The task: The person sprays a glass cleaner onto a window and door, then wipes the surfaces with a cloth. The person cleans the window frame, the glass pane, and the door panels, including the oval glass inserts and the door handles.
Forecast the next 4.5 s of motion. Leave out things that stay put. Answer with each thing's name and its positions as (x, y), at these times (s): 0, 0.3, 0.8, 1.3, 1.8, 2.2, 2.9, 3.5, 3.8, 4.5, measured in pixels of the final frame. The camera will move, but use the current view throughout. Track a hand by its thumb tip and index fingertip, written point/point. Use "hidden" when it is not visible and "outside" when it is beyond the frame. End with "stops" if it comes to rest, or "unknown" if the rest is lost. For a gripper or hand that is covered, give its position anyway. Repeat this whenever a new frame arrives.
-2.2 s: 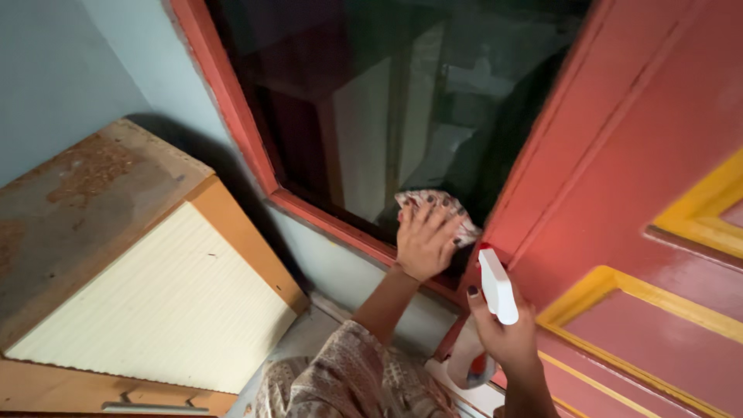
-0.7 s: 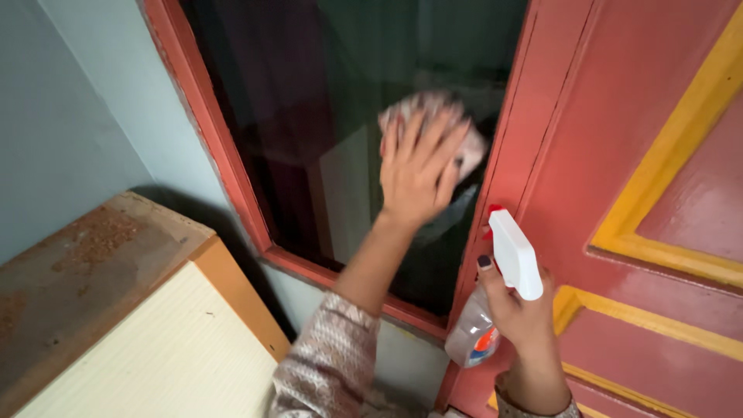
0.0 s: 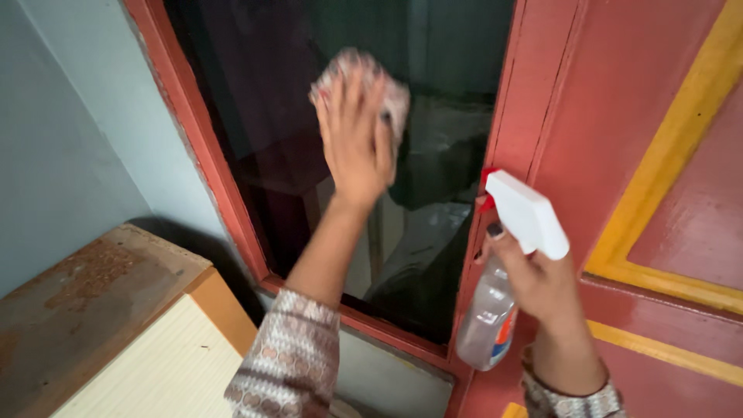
red-striped white cloth: (362, 95) (391, 150) (362, 36) (355, 118) outside (288, 60) outside (293, 131) (292, 104) hidden
clear spray bottle with white trigger head: (504, 276) (518, 259) (526, 270) (503, 248) (478, 261) (462, 252) (465, 266) (424, 274) (372, 250) (326, 155)
left hand: (384, 121)/(384, 81) (413, 170)/(418, 139) (380, 46)/outside (373, 138)/(371, 100) outside (304, 66)/(289, 22) outside (308, 145)/(294, 108) (312, 125)/(310, 82) unknown
right hand: (495, 231)/(499, 187) (505, 209)/(491, 171) (507, 221)/(493, 171) (484, 222)/(463, 172) (448, 240)/(454, 189) (438, 233)/(453, 177) (434, 252)/(460, 187) (398, 259)/(426, 198) (345, 232)/(363, 179) (283, 126)/(282, 34)

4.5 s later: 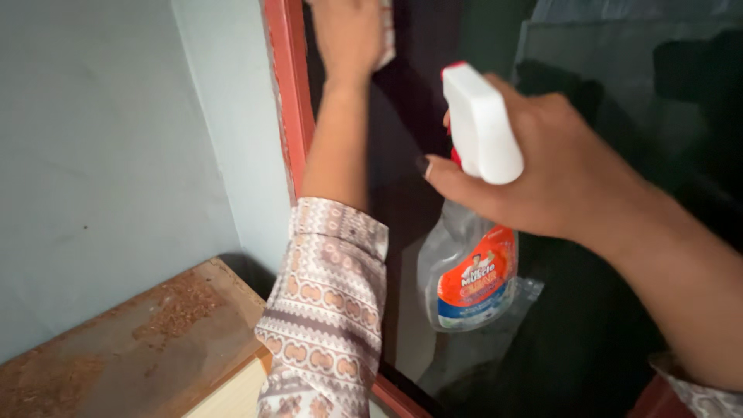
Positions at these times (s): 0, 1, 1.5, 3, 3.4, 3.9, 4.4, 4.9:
red-striped white cloth: hidden (360, 228) (412, 173) (506, 322) (498, 375) (481, 403) (456, 413) (430, 401)
clear spray bottle with white trigger head: (472, 209) (441, 301) (488, 370) outside outside outside outside outside
right hand: (434, 178)/(447, 94) (418, 278)/(430, 232) (468, 346)/(486, 297) outside/(551, 416) outside outside outside outside

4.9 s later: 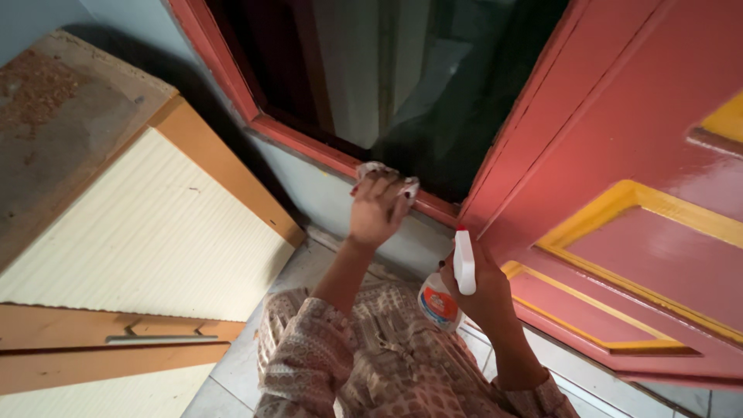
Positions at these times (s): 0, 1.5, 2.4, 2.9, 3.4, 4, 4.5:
red-striped white cloth: (387, 182) (356, 225) (362, 232) (382, 197) (417, 173) (422, 111) (416, 111)
clear spray bottle with white trigger head: (449, 284) (407, 210) (416, 207) (432, 228) (460, 235) (455, 240) (467, 258)
left hand: (402, 196)/(404, 181) (370, 229)/(369, 200) (380, 230)/(368, 206) (370, 192)/(354, 186) (441, 190)/(426, 162) (445, 131)/(441, 97) (447, 128)/(442, 95)
right hand: (444, 269)/(456, 248) (400, 187)/(399, 150) (407, 169)/(419, 151) (425, 197)/(435, 179) (456, 200)/(471, 182) (450, 208)/(462, 183) (461, 224)/(476, 203)

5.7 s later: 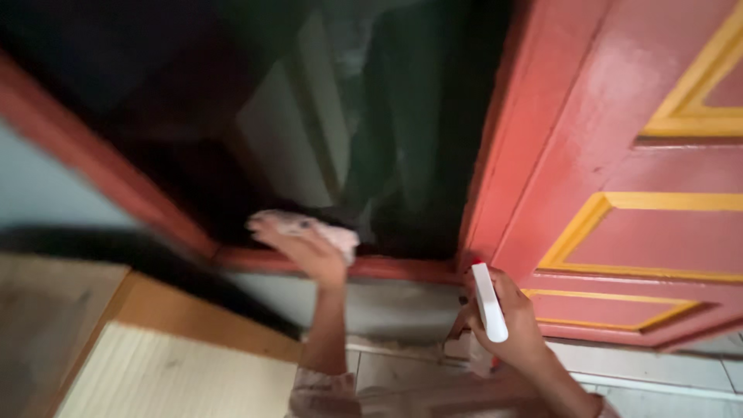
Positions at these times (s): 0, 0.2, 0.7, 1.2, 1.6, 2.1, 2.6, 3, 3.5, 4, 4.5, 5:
red-striped white cloth: (304, 233) (308, 224) (503, 225) (502, 176) (494, 250) (508, 162) (496, 229) (654, 161) outside outside (537, 208) (500, 258)
clear spray bottle with white trigger head: (484, 325) (525, 331) (634, 343) (644, 351) (644, 348) (635, 350) (650, 351) (712, 358) outside outside outside (674, 364)
left hand: (305, 226)/(262, 218) (314, 226)/(277, 212) (527, 246)/(529, 222) (535, 195)/(530, 157) (520, 259)/(504, 235) (530, 173)/(504, 130) (518, 238)/(495, 209) (690, 197)/(701, 142) outside outside (562, 235)/(568, 199) (513, 275)/(510, 253)
right hand: (471, 309)/(478, 273) (502, 319)/(512, 280) (599, 309)/(614, 275) (613, 312)/(625, 282) (610, 313)/(622, 283) (600, 315)/(609, 281) (616, 314)/(625, 283) (684, 314)/(697, 277) outside outside (708, 337)/(718, 290) (636, 326)/(641, 288)

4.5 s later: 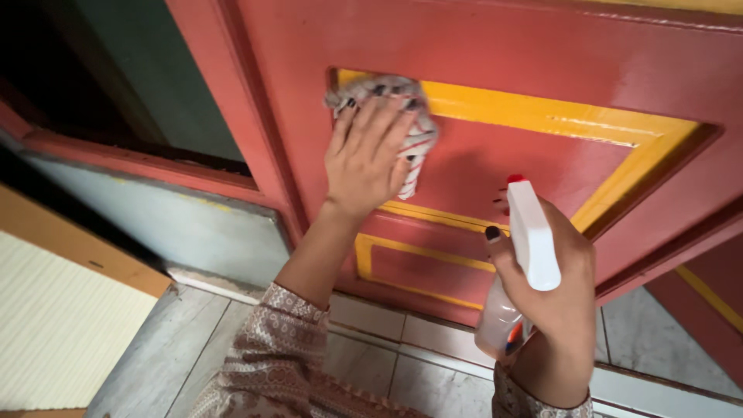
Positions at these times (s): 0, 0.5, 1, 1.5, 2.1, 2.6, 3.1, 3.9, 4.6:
red-striped white cloth: (385, 120) (372, 193) (347, 205) (342, 160) (247, 201) (283, 168) (275, 125) (300, 192) (303, 197)
clear spray bottle with white trigger head: (517, 276) (472, 270) (447, 269) (417, 270) (404, 272) (405, 273) (382, 278) (370, 276) (389, 272)
left hand: (408, 153)/(413, 112) (384, 213)/(380, 187) (358, 219)/(350, 194) (354, 183)/(350, 153) (247, 233)/(226, 220) (305, 201)/(288, 181) (293, 151)/(264, 113) (319, 206)/(295, 183) (327, 214)/(307, 190)
right hand: (498, 241)/(510, 195) (449, 236)/(457, 199) (423, 237)/(432, 199) (393, 237)/(400, 205) (382, 243)/(384, 208) (383, 244)/(385, 209) (354, 250)/(358, 216) (352, 244)/(360, 215) (369, 242)/(376, 212)

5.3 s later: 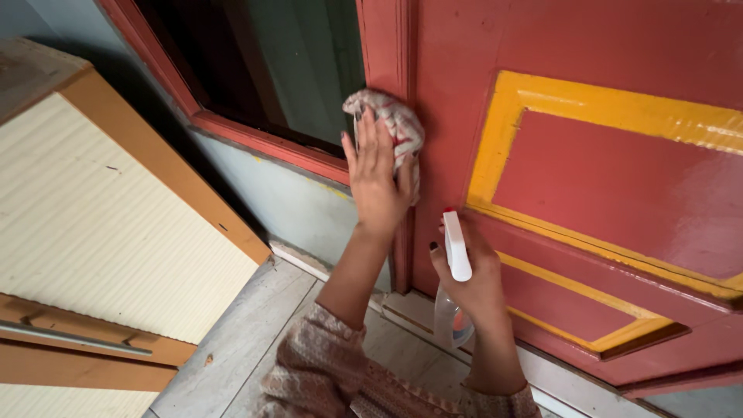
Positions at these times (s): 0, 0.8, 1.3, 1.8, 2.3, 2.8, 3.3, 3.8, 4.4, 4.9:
red-striped white cloth: (387, 130) (393, 144) (389, 138) (358, 58) outside hidden hidden hidden hidden hidden
clear spray bottle with white trigger head: (454, 282) (452, 284) (451, 240) (424, 138) outside hidden hidden hidden hidden hidden
left hand: (407, 156)/(381, 121) (407, 161)/(387, 130) (404, 153)/(385, 116) (376, 89)/(349, 40) outside unknown
right hand: (436, 249)/(448, 218) (432, 248)/(444, 221) (425, 210)/(436, 176) (397, 115)/(402, 72) outside unknown

